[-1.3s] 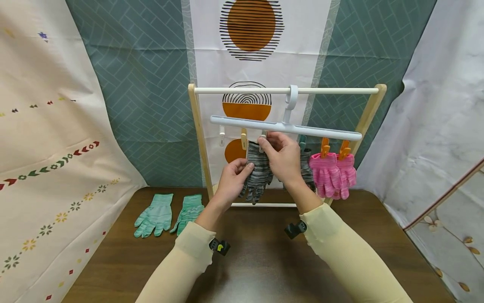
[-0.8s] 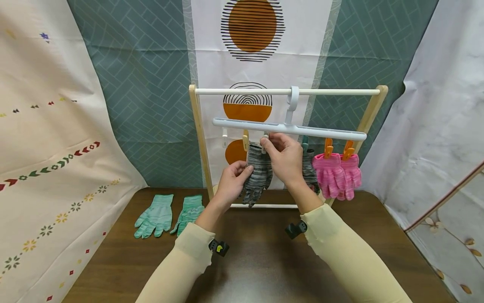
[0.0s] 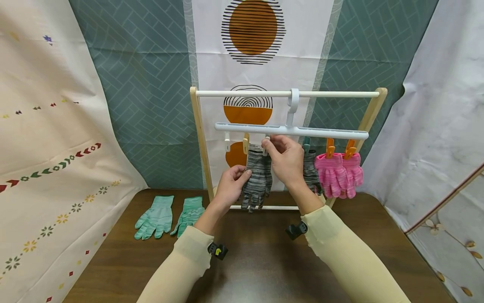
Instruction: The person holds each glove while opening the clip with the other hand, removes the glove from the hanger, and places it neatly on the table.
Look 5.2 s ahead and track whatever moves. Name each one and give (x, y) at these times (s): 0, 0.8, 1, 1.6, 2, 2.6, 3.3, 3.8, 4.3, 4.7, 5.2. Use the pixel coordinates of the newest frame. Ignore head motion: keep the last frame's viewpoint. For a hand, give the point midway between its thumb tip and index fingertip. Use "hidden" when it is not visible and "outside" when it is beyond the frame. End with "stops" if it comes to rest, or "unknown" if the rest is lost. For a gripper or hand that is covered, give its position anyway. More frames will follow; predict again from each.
gray striped glove: (256, 177) (246, 187) (244, 189) (238, 193) (232, 195) (222, 197) (209, 199) (198, 204) (183, 212) (170, 225) (155, 243)
light blue clip hanger: (291, 130) (292, 130) (292, 130) (287, 130) (284, 129) stops
left hand: (249, 172) (241, 180) (239, 181) (231, 184) (226, 186) (216, 188) (202, 189) (191, 192) (177, 201) (161, 213) (148, 231)
right hand: (262, 139) (263, 139) (262, 140) (260, 139) (261, 138) (261, 140) (266, 150) (268, 162) (271, 175) (276, 187) (282, 195)

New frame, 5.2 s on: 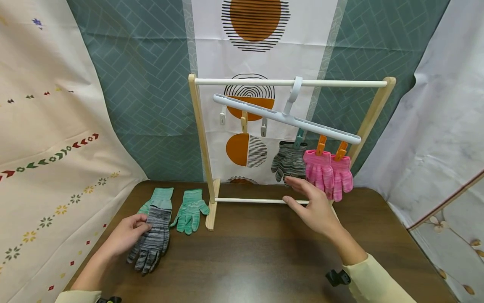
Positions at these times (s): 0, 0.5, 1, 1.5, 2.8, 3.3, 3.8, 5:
gray striped glove: (153, 238) (139, 251) (135, 253) (130, 270) stops
left hand: (148, 224) (133, 237) (128, 242) (127, 229) (193, 190) (212, 188) (214, 191) (240, 181)
right hand: (283, 189) (288, 193) (292, 194) (296, 192) (304, 178) (302, 166) (302, 155) (291, 137)

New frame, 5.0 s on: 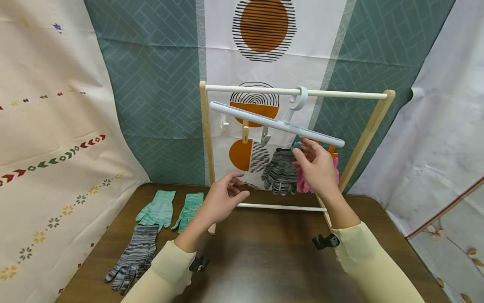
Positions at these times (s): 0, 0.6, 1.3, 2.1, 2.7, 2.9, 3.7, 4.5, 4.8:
gray striped glove: (281, 171) (281, 171) (309, 175) (309, 179) (307, 178) (307, 178) (300, 184) (290, 194) (281, 199)
left hand: (244, 184) (268, 162) (281, 161) (282, 165) (279, 166) (280, 167) (272, 170) (262, 182) (254, 187)

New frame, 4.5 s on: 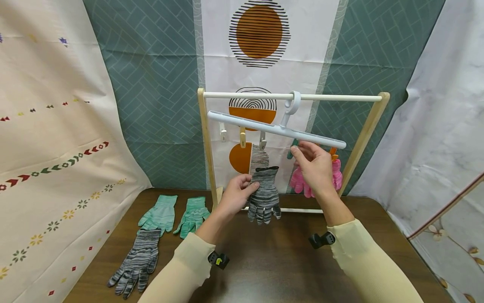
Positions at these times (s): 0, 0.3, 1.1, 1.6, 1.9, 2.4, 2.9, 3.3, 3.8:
gray striped glove: (265, 194) (257, 199) (243, 207) (235, 210) (230, 212) (220, 215) (208, 220) (201, 229) (196, 240)
left hand: (257, 184) (250, 188) (234, 196) (226, 200) (222, 201) (211, 203) (200, 208) (192, 215) (188, 223)
right hand: (293, 145) (292, 145) (296, 144) (299, 144) (301, 146) (305, 152) (301, 166) (298, 181) (299, 195)

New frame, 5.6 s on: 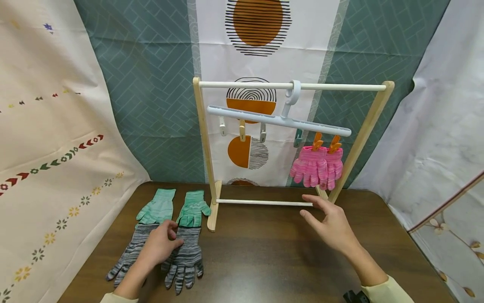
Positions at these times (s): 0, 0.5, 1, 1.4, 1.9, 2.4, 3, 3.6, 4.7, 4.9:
pink glove: (309, 167) (309, 167) (309, 167) (309, 167) (309, 167) (309, 167) (309, 167) (309, 167) (315, 179) (314, 181)
left hand: (177, 233) (177, 222) (194, 208) (212, 200) (237, 189) (258, 180) (277, 171) (295, 162) (307, 166) (307, 167)
right hand: (300, 205) (307, 201) (312, 196) (316, 191) (319, 187) (323, 178) (325, 165) (324, 159) (322, 153) (321, 152)

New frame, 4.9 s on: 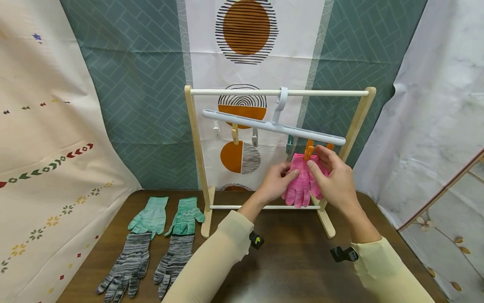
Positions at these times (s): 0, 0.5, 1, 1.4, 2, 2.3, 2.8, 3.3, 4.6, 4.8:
pink glove: (301, 180) (300, 184) (300, 186) (299, 185) (298, 185) (298, 186) (295, 188) (289, 191) (259, 203) (256, 205)
left hand: (298, 170) (299, 173) (299, 175) (298, 175) (295, 175) (294, 176) (291, 177) (285, 181) (254, 192) (250, 193)
right hand: (311, 154) (309, 150) (309, 148) (307, 147) (307, 147) (307, 147) (309, 146) (311, 146) stops

